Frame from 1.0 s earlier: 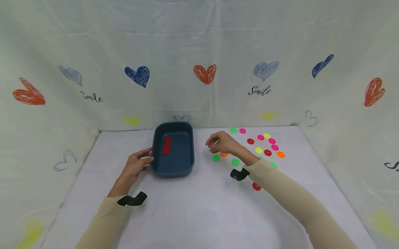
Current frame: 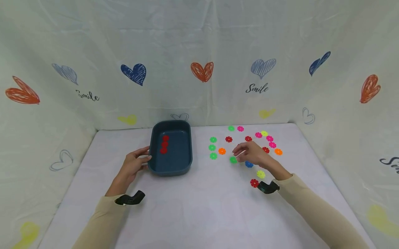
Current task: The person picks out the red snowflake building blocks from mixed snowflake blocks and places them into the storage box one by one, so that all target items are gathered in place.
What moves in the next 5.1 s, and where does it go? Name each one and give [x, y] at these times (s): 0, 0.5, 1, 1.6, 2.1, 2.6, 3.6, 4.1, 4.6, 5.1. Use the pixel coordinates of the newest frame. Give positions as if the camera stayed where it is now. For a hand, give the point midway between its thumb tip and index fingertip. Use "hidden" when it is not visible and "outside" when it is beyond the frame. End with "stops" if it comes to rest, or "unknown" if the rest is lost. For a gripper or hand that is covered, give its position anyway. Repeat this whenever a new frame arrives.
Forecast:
red snowflake block: [254, 183] [254, 183] [254, 183] [254, 183] [254, 184] [254, 185] [227, 161] [212, 154] [199, 148] [183, 145]
right hand: [234, 158] [246, 167] [254, 176] [254, 184] [252, 188] [252, 187] [227, 161] [212, 154] [199, 148] [182, 145]

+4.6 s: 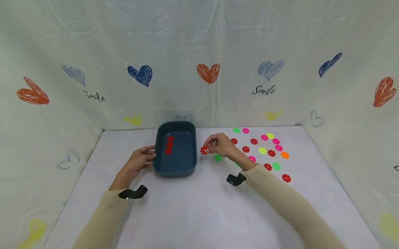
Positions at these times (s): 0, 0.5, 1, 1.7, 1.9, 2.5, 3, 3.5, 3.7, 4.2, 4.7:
red snowflake block: [204, 150] [188, 147] [180, 149] [172, 150] [170, 150] [169, 153] [169, 154] [168, 156] stops
right hand: [203, 150] [187, 146] [178, 149] [171, 150] [169, 150] [167, 152] [167, 153] [167, 155] [166, 156] [166, 156] [168, 153]

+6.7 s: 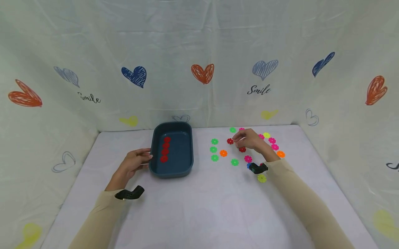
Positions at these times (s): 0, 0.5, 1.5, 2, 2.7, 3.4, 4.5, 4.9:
red snowflake block: [242, 149] [242, 149] [240, 148] [241, 149] [239, 147] [224, 142] [194, 147] [183, 148]
right hand: [233, 143] [242, 145] [239, 149] [240, 150] [239, 146] [225, 142] [193, 147] [181, 149]

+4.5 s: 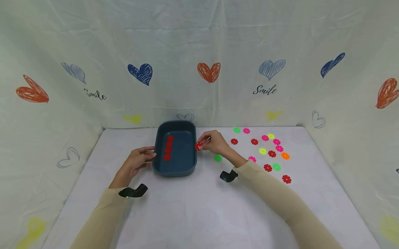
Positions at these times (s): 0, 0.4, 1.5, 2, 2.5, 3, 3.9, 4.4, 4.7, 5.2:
red snowflake block: [198, 147] [187, 147] [169, 154] [166, 156] [165, 161] [164, 164] stops
right hand: [197, 147] [184, 148] [166, 154] [163, 156] [162, 161] [161, 162] [161, 163] [161, 160] [162, 153] [179, 145]

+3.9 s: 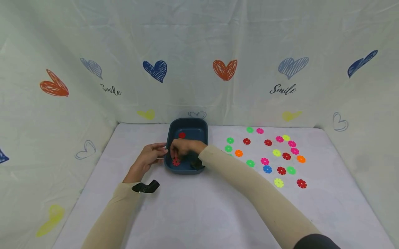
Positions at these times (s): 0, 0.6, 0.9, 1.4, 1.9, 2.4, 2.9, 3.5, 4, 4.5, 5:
right hand: [172, 161] [172, 157] [174, 151] [191, 143] [211, 141] [231, 137] [244, 136] [246, 139] stops

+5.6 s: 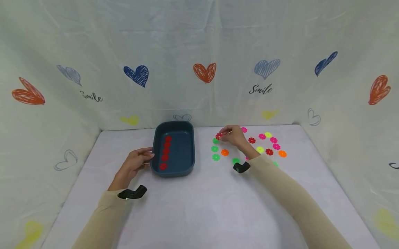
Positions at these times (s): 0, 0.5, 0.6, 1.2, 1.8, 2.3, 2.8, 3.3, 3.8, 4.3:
red snowflake block: [219, 136] [206, 133] [203, 133] [188, 131] [176, 131] [172, 135] [171, 138] stops
right hand: [219, 135] [206, 133] [203, 133] [187, 130] [175, 131] [170, 135] [170, 137] [172, 138] [175, 136] [170, 133]

